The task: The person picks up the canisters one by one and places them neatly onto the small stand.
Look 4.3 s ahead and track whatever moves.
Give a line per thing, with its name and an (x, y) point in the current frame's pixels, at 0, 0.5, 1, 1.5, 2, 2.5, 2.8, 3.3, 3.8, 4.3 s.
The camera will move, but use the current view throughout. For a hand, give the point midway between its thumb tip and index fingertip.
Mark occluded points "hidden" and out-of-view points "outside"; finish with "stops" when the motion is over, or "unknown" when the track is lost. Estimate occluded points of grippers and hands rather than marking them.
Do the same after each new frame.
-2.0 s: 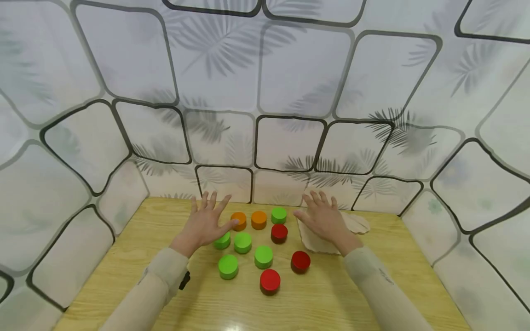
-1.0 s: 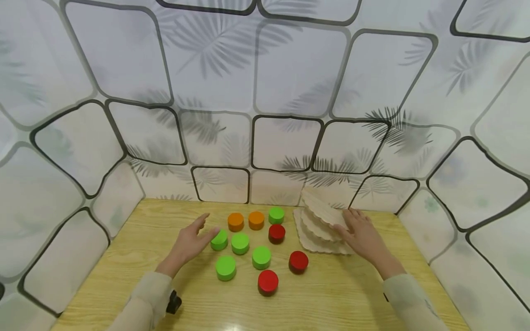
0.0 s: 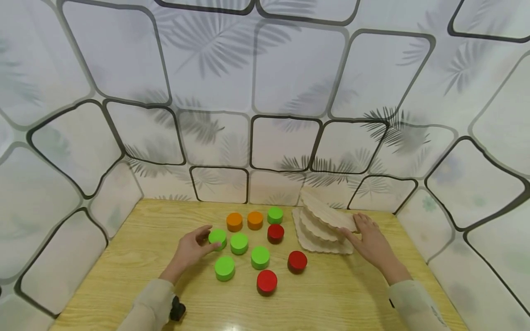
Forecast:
green round canister: (218, 238) (217, 238) (216, 237) (227, 229) (244, 225) (256, 219) (263, 218) (277, 216) (299, 215) (320, 211)
left hand: (216, 234) (217, 236) (217, 235) (228, 226) (245, 223) (258, 218) (265, 218) (278, 216) (302, 215) (321, 211)

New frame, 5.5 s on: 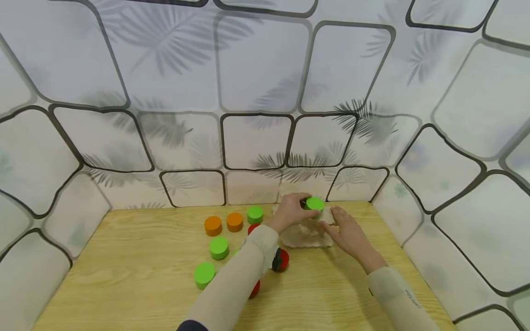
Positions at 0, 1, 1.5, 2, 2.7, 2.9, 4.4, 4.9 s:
left hand: (315, 203) (323, 202) (321, 200) (295, 200) (254, 212) (241, 219) (205, 271) (206, 273)

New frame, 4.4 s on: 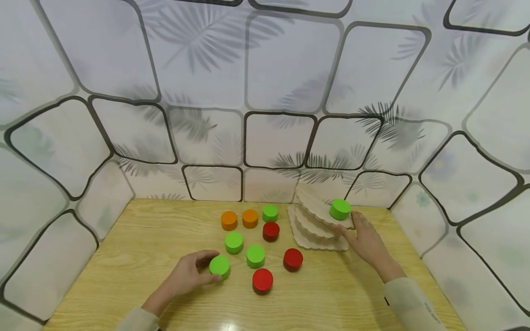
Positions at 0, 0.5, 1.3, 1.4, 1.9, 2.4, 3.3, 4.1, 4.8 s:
green round canister: (219, 268) (220, 267) (225, 256) (227, 254) (246, 238) (268, 222) (301, 206) (320, 205) (325, 204)
left hand: (221, 264) (221, 266) (226, 254) (228, 252) (248, 237) (269, 221) (303, 207) (322, 204) (327, 204)

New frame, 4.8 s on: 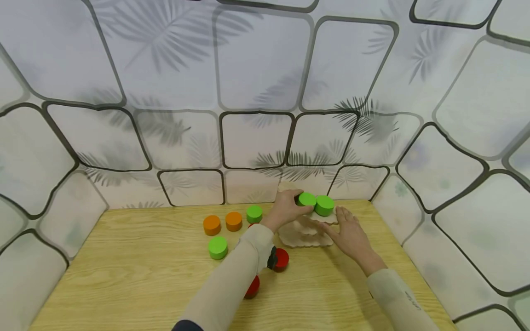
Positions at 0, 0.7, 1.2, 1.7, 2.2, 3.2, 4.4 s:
left hand: (309, 201) (314, 204) (312, 200) (311, 198) (292, 200) (244, 234) (243, 256)

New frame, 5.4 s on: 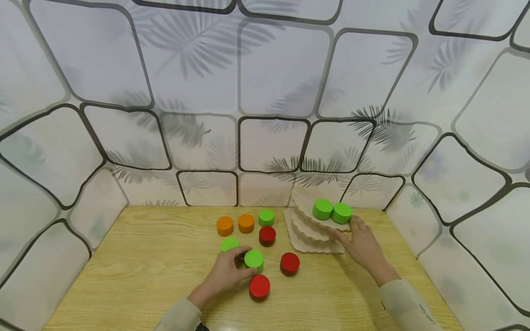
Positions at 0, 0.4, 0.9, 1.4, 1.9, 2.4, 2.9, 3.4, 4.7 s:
green round canister: (254, 260) (259, 245) (277, 222) (291, 207) (302, 203) (306, 201) stops
left hand: (255, 258) (261, 243) (279, 220) (293, 206) (302, 200) (306, 198) (307, 197) (308, 196) (282, 208)

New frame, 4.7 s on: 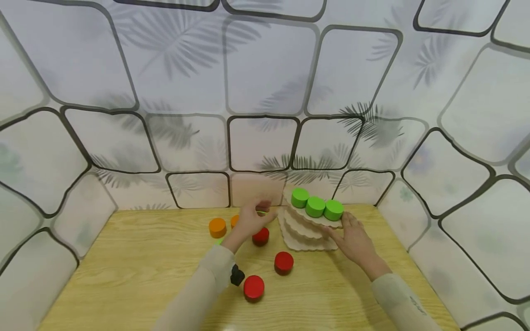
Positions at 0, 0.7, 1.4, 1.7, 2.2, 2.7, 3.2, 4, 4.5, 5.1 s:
red round canister: (253, 288) (253, 288) (253, 288) (253, 288) (253, 288) (253, 288) (255, 281) (269, 224) (277, 199) (283, 193)
left hand: (274, 208) (260, 250) (254, 280) (254, 284) (254, 285) (255, 285) (257, 278) (270, 223) (279, 197) (284, 190)

